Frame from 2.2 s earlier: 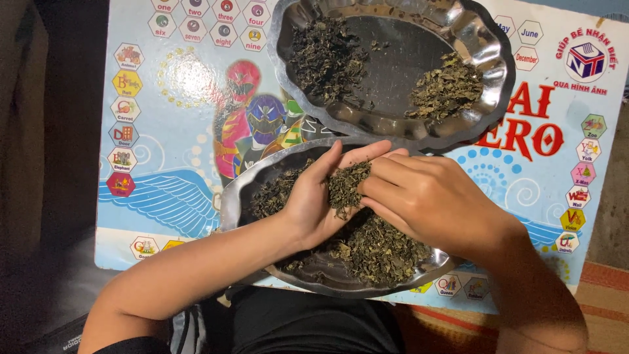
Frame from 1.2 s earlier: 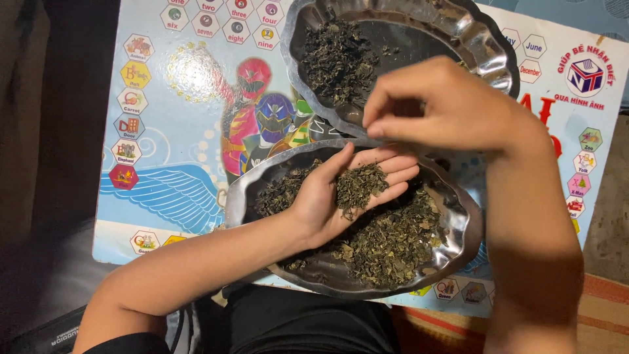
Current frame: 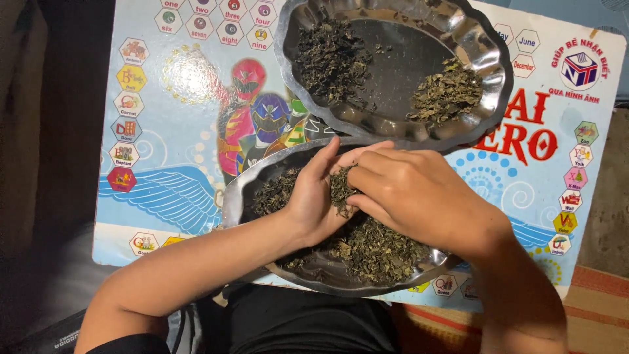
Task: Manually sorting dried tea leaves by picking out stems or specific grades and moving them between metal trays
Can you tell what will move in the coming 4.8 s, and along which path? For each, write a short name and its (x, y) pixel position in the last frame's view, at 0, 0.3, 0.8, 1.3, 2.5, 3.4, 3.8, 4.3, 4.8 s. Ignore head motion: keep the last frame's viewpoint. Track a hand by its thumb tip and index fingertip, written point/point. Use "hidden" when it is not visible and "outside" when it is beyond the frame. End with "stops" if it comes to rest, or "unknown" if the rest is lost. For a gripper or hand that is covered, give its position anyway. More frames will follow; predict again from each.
handful of dried tea leaves: (341, 189) (342, 189) (340, 190) (352, 185) (348, 192) (349, 191) (356, 186) (357, 188) (352, 193)
left hand: (338, 137)/(388, 146) (339, 139)/(387, 146) (337, 137)/(390, 147) (337, 135)/(392, 147) (338, 139)/(371, 169) (336, 138)/(367, 167) (340, 134)/(396, 152) (340, 136)/(397, 150) (337, 137)/(377, 166)
right hand: (354, 200)/(364, 191) (359, 190)/(368, 188) (357, 198)/(364, 194) (354, 94)/(351, 95) (359, 175)/(348, 165) (357, 171)/(370, 171) (367, 128)/(373, 133) (355, 34)/(351, 37) (364, 177)/(356, 168)

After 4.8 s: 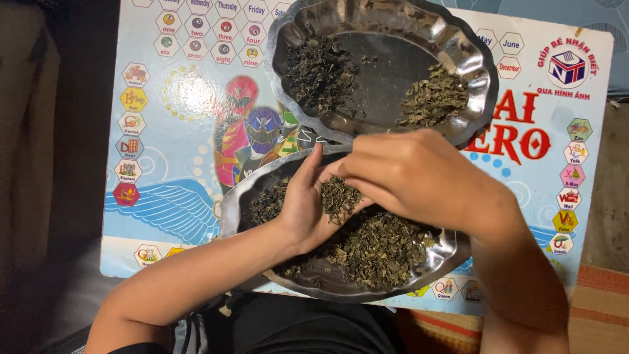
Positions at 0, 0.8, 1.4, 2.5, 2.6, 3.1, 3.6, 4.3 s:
left hand: (323, 145)/(361, 171) (313, 141)/(369, 171) (320, 138)/(386, 152) (371, 171)/(361, 213) (376, 178)/(365, 219) (374, 175)/(404, 215) (365, 179)/(398, 163) (345, 152)/(374, 140)
right hand: (347, 181)/(339, 173) (345, 172)/(352, 172) (338, 85)/(345, 73) (452, 141)/(450, 115) (449, 151)/(450, 122) (462, 173)/(461, 138) (379, 287)/(390, 229) (337, 252)/(355, 214)

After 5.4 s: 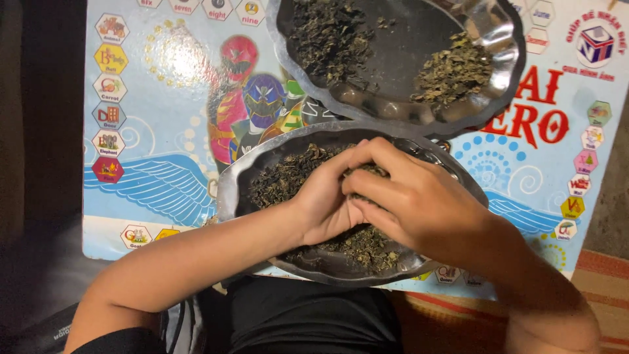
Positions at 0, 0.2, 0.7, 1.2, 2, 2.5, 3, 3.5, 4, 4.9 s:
handful of dried tea leaves: (356, 179) (356, 187) (358, 192) (358, 188) (354, 189) (355, 187) (361, 186) stops
left hand: (366, 143)/(376, 168) (371, 151)/(381, 170) (368, 146)/(378, 160) (367, 146)/(393, 162) (364, 145)/(391, 159) (366, 145)/(391, 157) (368, 144)/(409, 153) (355, 136)/(386, 161) (349, 131)/(400, 166) (350, 129)/(405, 167)
right hand: (356, 205)/(353, 196) (373, 212)/(358, 204) (391, 190)/(382, 188) (374, 184)/(380, 193) (366, 182)/(369, 175) (367, 161)/(372, 159) (392, 49)/(396, 43) (369, 154)/(380, 160) (362, 155)/(366, 155) (373, 156)/(366, 152)

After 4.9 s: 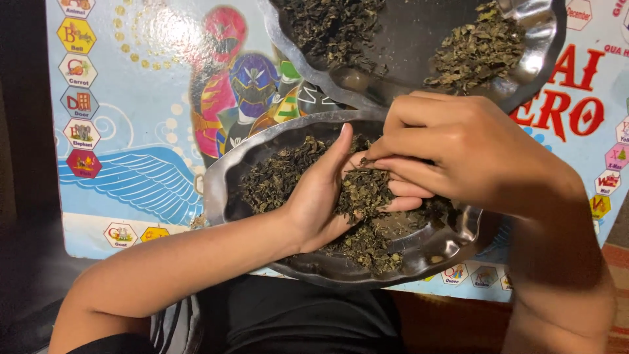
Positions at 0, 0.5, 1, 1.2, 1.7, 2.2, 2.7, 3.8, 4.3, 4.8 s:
handful of dried tea leaves: (364, 192) (366, 193) (365, 193) (366, 194) (367, 195) (366, 194) (365, 194) (358, 200) (359, 204) (366, 199)
left hand: (353, 124)/(416, 171) (355, 125)/(425, 163) (353, 125)/(423, 168) (356, 126)/(419, 178) (359, 129)/(426, 164) (360, 128)/(422, 169) (359, 129)/(421, 170) (356, 132)/(399, 162) (349, 127)/(385, 194) (355, 131)/(391, 176)
right hand: (379, 160)/(371, 153) (392, 103)/(393, 99) (395, 144)/(386, 135) (393, 162)/(398, 158) (460, 104)/(461, 108) (404, 177)/(386, 151) (410, 165)/(417, 163) (366, 178)/(370, 174) (376, 191)/(382, 192) (380, 186)/(367, 168)

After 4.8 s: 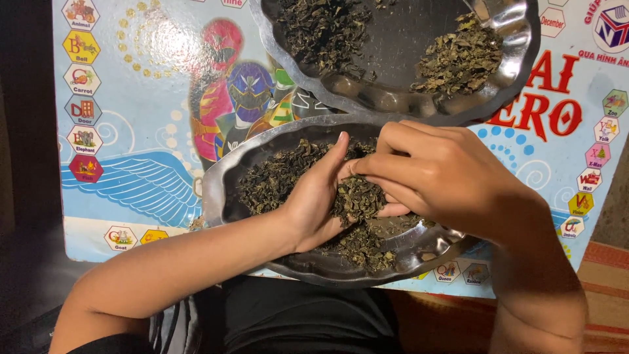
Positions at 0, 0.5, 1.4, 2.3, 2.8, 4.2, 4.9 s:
left hand: (345, 134)/(380, 175) (345, 133)/(373, 182) (342, 131)/(389, 166) (341, 129)/(388, 167) (344, 131)/(405, 159) (343, 129)/(408, 161) (343, 129)/(395, 167)
right hand: (369, 184)/(356, 167) (367, 175)/(371, 175) (364, 173)/(368, 166) (364, 160)/(378, 161) unknown

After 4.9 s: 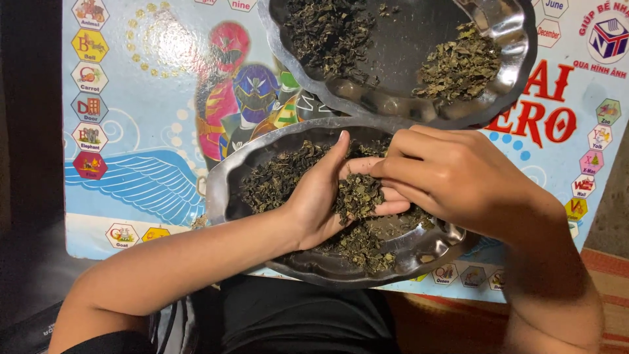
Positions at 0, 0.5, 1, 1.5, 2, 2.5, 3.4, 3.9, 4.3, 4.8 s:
left hand: (348, 132)/(398, 170) (350, 131)/(412, 165) (349, 131)/(410, 167) (349, 136)/(401, 168) (349, 132)/(411, 165) (351, 133)/(410, 164) (353, 132)/(412, 165) (355, 131)/(416, 164) (346, 128)/(394, 168) (349, 129)/(409, 170)
right hand: (380, 179)/(369, 169) (380, 75)/(381, 78) (388, 130)/(386, 125) (380, 188)/(408, 194) (394, 105)/(398, 110) (378, 77)/(382, 77) (396, 125)/(398, 126) unknown

